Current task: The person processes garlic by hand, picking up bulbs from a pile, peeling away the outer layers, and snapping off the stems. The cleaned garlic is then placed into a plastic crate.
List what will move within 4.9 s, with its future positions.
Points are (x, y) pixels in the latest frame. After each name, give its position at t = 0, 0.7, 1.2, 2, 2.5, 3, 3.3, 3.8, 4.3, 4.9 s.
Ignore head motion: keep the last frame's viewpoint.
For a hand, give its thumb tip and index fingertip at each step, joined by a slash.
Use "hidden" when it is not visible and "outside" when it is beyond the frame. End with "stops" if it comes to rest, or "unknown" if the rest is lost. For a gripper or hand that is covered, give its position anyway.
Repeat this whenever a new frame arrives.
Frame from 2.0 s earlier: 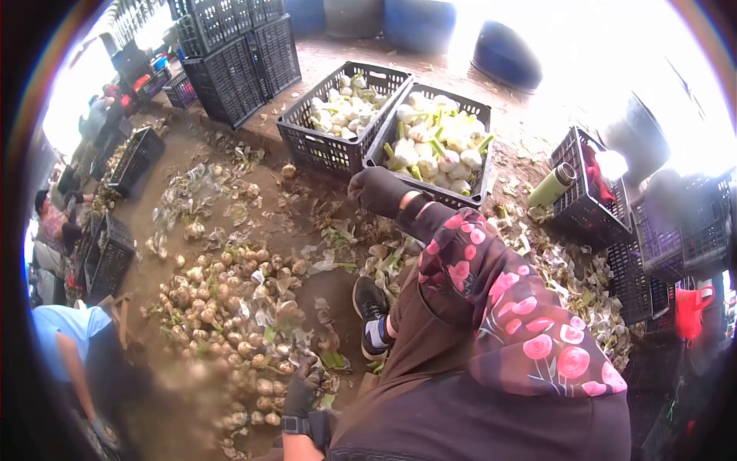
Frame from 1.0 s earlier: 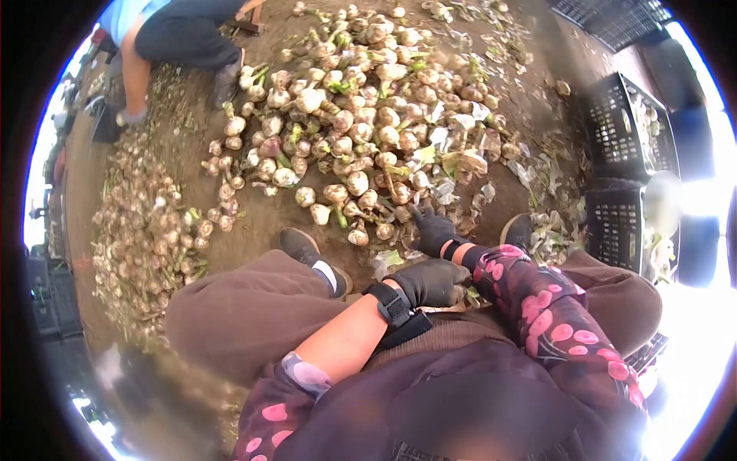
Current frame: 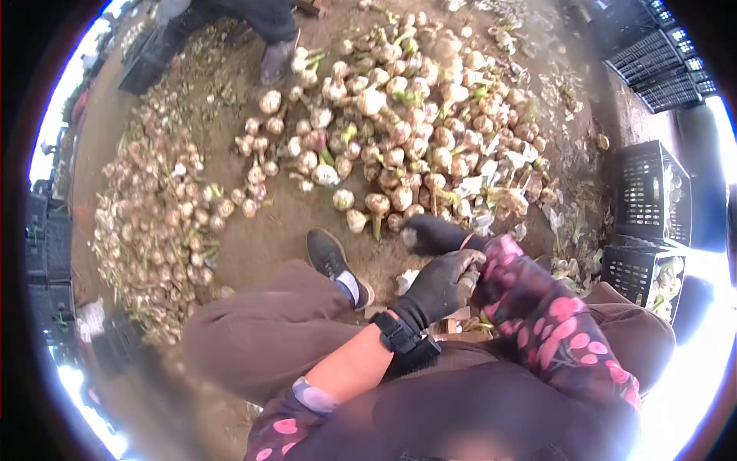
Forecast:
loose dry garlic husk: hidden hidden hidden hidden hidden hidden (467, 209) (478, 258) hidden hidden
left hand: (474, 274)/(481, 259) (451, 252)/(459, 235) (450, 250)/(461, 236) (468, 263)/(479, 246) (483, 295)/(494, 273) (463, 301)/(475, 278) (465, 295)/(474, 271) (475, 289)/(481, 270) (447, 237)/(449, 235) (431, 229)/(435, 223)
right hand: (411, 247)/(401, 225) (375, 220)/(382, 190) (383, 209)/(397, 199) (387, 229)/(385, 220) (420, 197)/(425, 171) (450, 285)/(443, 276) (482, 224)/(477, 214) (503, 249)/(508, 247) (423, 167)/(427, 151) (382, 114)/(372, 95)

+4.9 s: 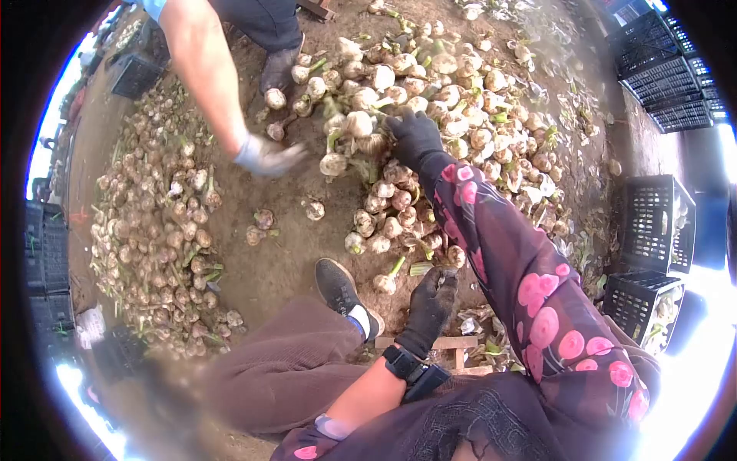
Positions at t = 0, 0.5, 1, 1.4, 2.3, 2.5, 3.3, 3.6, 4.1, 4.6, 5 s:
large garlic bulb with green stem: hidden (477, 233) (537, 358) (566, 363) (579, 371) (600, 331) (536, 313) (545, 315) (534, 340) (525, 304) (596, 311)
left hand: (452, 283)/(455, 274) (441, 269)/(443, 254) (520, 343)/(521, 349) (545, 366)/(559, 349) (498, 346)/(503, 332) (512, 346)/(518, 320) (528, 329)/(533, 294) (533, 343)/(540, 306) (521, 339)/(547, 328) (511, 323)/(530, 311) (522, 355)/(541, 338)
right hand: (400, 145)/(388, 122) (460, 258)/(474, 208) (516, 374)/(558, 346) (547, 363)/(588, 349) (588, 371)/(586, 346) (618, 337)/(617, 315) (542, 327)/(548, 324) (565, 314)/(561, 317) (606, 315)/(593, 316) (564, 292)/(562, 286) (583, 319)/(593, 305)

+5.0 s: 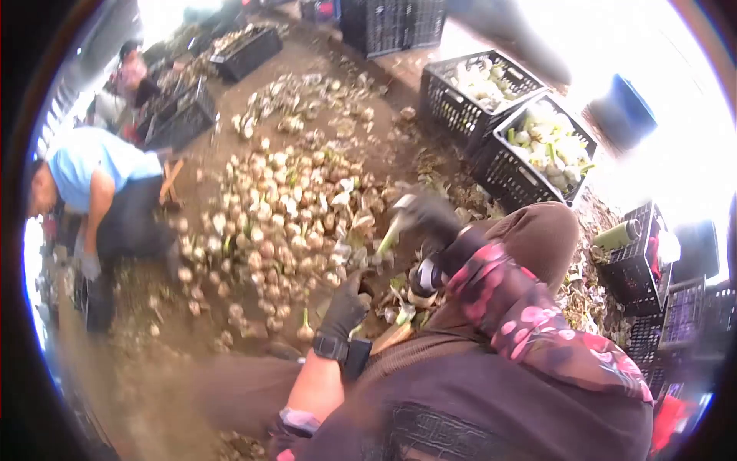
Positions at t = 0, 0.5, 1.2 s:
left hand: (367, 290)/(372, 268) (362, 277)/(359, 256) (282, 288)/(276, 275)
right hand: (404, 225)/(393, 209) (381, 225)/(376, 222) (261, 269)/(250, 265)

